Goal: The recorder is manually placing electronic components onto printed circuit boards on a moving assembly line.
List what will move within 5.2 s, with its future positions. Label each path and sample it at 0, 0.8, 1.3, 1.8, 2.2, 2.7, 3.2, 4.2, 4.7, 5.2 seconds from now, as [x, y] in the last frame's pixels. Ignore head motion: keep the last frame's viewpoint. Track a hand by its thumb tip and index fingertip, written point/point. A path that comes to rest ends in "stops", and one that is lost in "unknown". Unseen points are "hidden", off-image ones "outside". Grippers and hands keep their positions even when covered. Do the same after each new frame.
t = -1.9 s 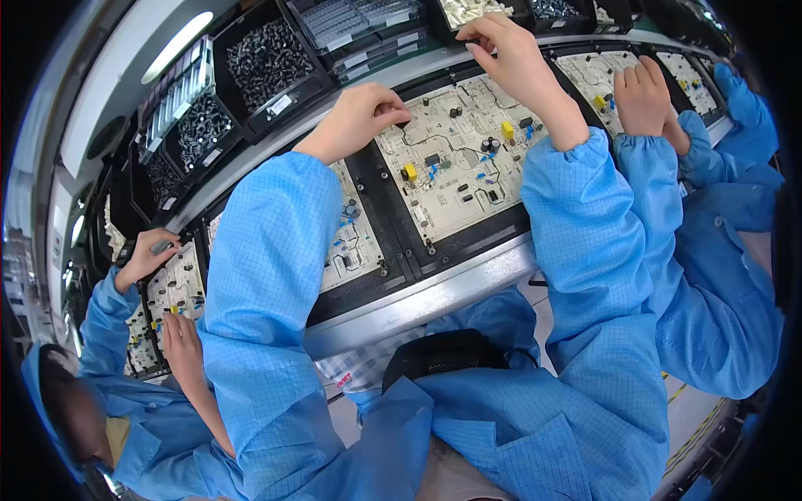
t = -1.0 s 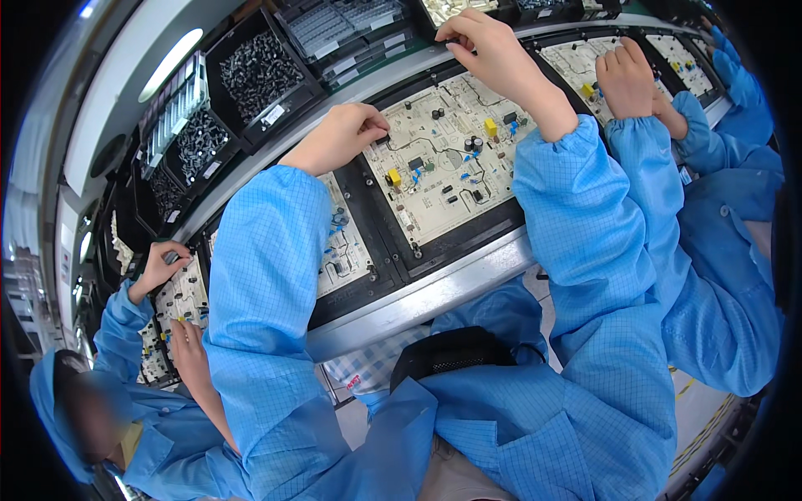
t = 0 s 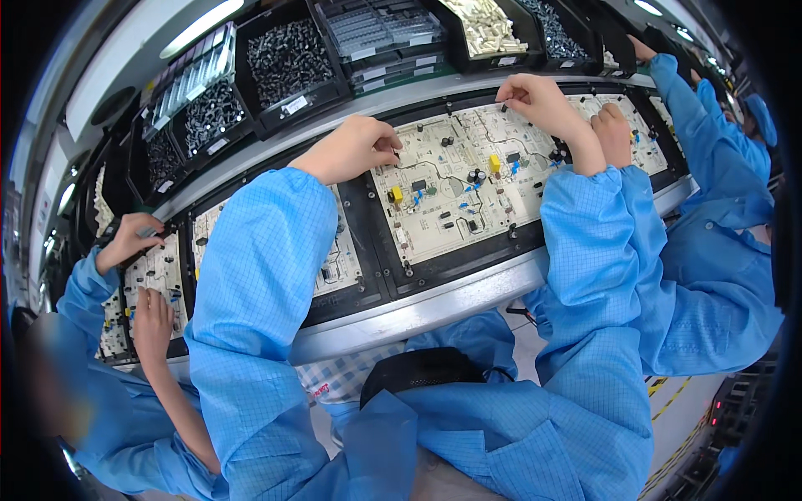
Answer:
black box capacitor: [504, 101] hidden hidden hidden hidden hidden hidden hidden hidden [484, 122]
black cylindrical capacitor: hidden hidden hidden hidden hidden hidden hidden [287, 164] [450, 113] [458, 129]
left hand: [395, 160]/[395, 149] [179, 132]/[178, 138] [180, 152]/[180, 148] [175, 154]/[175, 151] [173, 150]/[176, 146] [176, 147]/[177, 147] [194, 138]/[192, 136] [293, 172]/[290, 157] [449, 124]/[456, 111] [453, 156]/[460, 153]
right hand: [511, 102]/[502, 97] [530, 98]/[521, 92] [526, 103]/[523, 91] [527, 108]/[519, 101] [526, 114]/[519, 107] [530, 116]/[522, 107] [467, 50]/[462, 40] [476, 79]/[474, 74] [490, 124]/[479, 120] [492, 126]/[483, 118]

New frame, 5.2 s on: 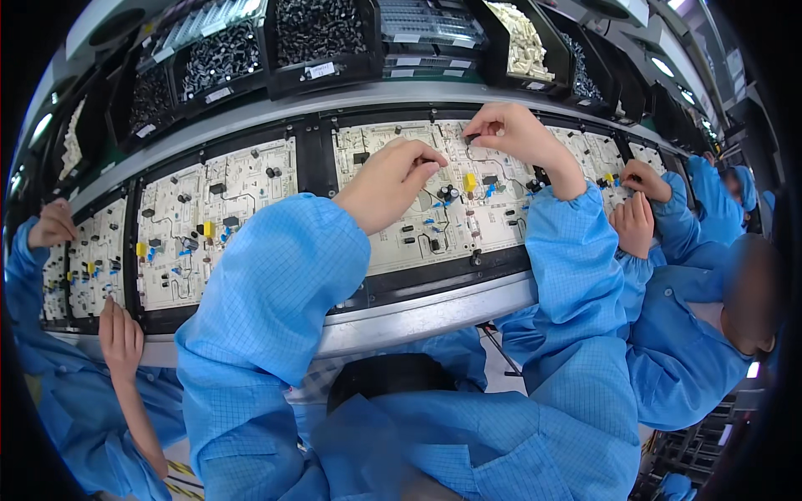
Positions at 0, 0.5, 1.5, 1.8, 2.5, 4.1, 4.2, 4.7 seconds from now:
black cylindrical capacitor: [443, 140] [446, 157] [445, 141] [442, 158] hidden hidden hidden hidden
small black component: hidden hidden hidden hidden hidden [386, 85] [378, 76] [337, 65]
left hand: [430, 168]/[437, 165] [440, 160]/[446, 159] [450, 153]/[450, 136] [447, 170]/[454, 156] [465, 175]/[465, 155] [381, 90]/[381, 83] [374, 84]/[373, 76] [332, 72]/[328, 62]
right hand: [475, 143]/[468, 133] [468, 146]/[457, 137] [467, 150]/[457, 130] [390, 46]/[384, 35] [372, 36]/[366, 34] [464, 118]/[475, 111] [454, 94]/[459, 88] [415, 77]/[421, 68]

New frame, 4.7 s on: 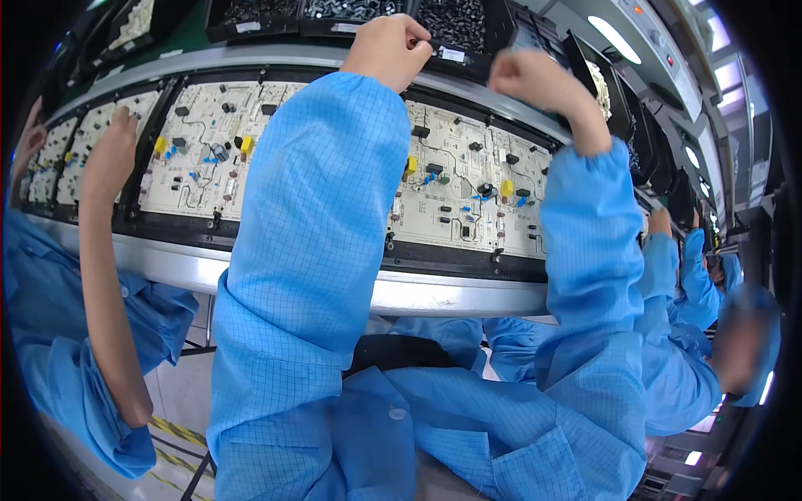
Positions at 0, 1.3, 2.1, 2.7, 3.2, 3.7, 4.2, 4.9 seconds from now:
small black component: [427, 41] [448, 51] [454, 53] [464, 56] [461, 56] [465, 57] [470, 60] [478, 64]
left hand: [422, 45]/[419, 36] [448, 54]/[443, 49] [456, 55]/[450, 52] [464, 58]/[458, 52] [465, 59]/[460, 54] [471, 60]/[464, 56] [476, 63]/[469, 58] [481, 67]/[472, 60]
right hand: [488, 80]/[495, 74] [505, 159]/[502, 144] [503, 160]/[498, 143] [511, 148]/[509, 134] [507, 148]/[506, 134] [506, 150]/[504, 136] [501, 155]/[499, 137] [501, 159]/[499, 137]

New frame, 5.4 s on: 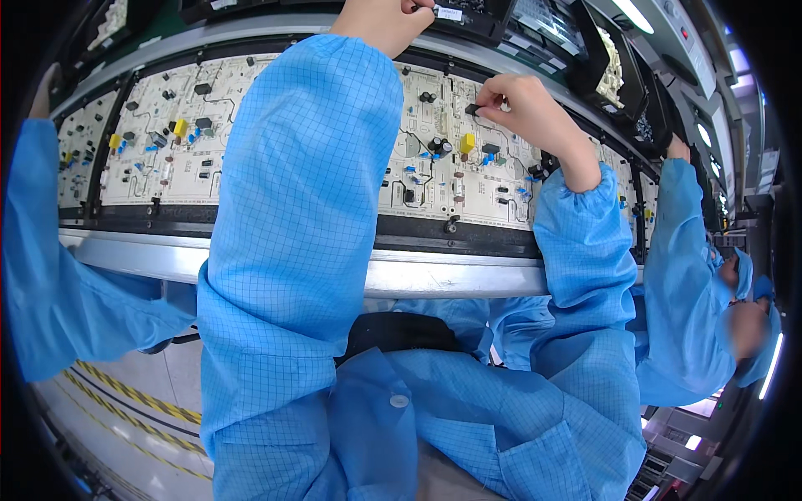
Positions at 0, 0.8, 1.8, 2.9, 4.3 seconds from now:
left hand: [427, 12]/[421, 6] [433, 25]/[427, 13] [443, 142]/[453, 125] [450, 145]/[462, 136] outside
right hand: [484, 113]/[483, 102] [474, 150]/[477, 135] outside outside [551, 138]/[548, 132]

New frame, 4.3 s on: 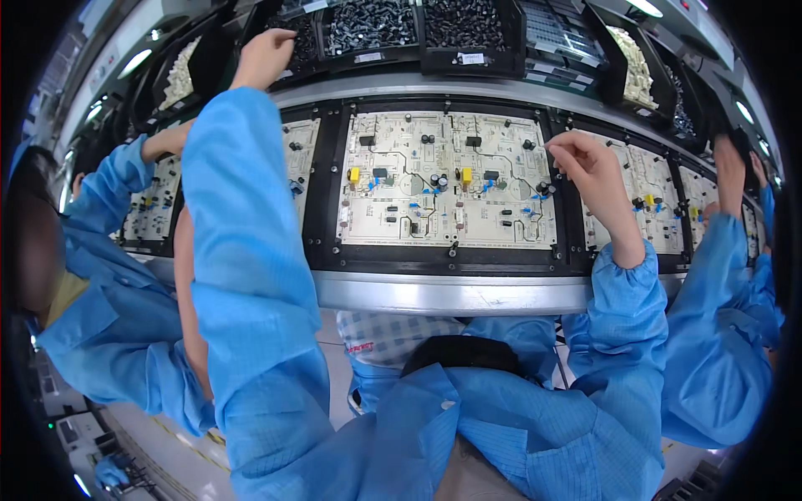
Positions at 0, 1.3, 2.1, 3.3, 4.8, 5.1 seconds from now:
small black capacitor: [549, 149] [548, 170] [525, 226] hidden hidden hidden
left hand: [291, 43]/[291, 36] [294, 63]/[288, 62] [298, 45]/[301, 33] [361, 58]/[368, 53] [219, 40]/[233, 14] [279, 39]/[287, 24]
right hand: [555, 153]/[552, 147] [555, 180]/[551, 162] [530, 237]/[533, 222] unknown

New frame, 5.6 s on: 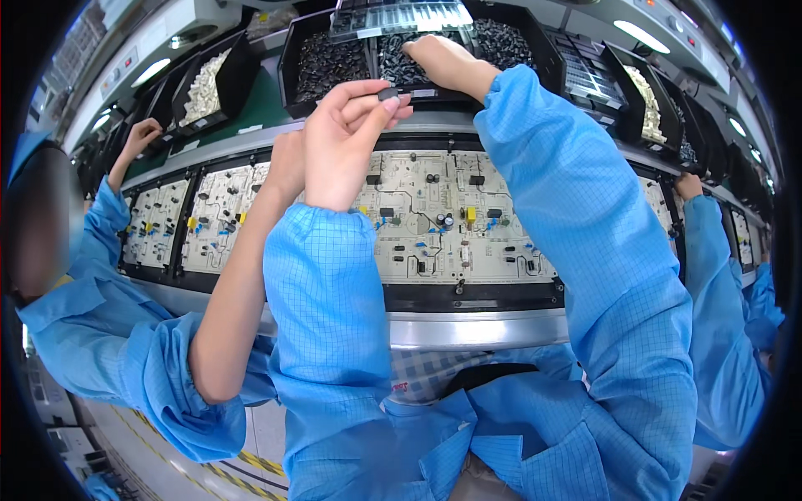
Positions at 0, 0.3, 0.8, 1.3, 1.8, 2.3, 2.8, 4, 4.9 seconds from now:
dark cylindrical capacitor: [387, 94] [424, 117] [561, 223] [563, 217] [559, 215] [559, 213] hidden hidden hidden
small black capacitor: hidden hidden [641, 205] [636, 237] [634, 239] [640, 240] [629, 253] [620, 265] hidden
left hand: [388, 100]/[385, 85] [430, 126]/[426, 111] [558, 230]/[557, 218] [561, 224]/[558, 212] [559, 221]/[553, 210] [555, 217]/[552, 204] [559, 217]/[555, 204] [429, 70]/[417, 65] [434, 58]/[433, 51]
right hand: [421, 58]/[410, 54] [436, 64]/[422, 57] [638, 211]/[641, 195] [637, 244]/[643, 233] [637, 247]/[640, 238] [642, 248]/[643, 236] [632, 261]/[634, 248] [623, 272]/[627, 260] [553, 82]/[551, 83]

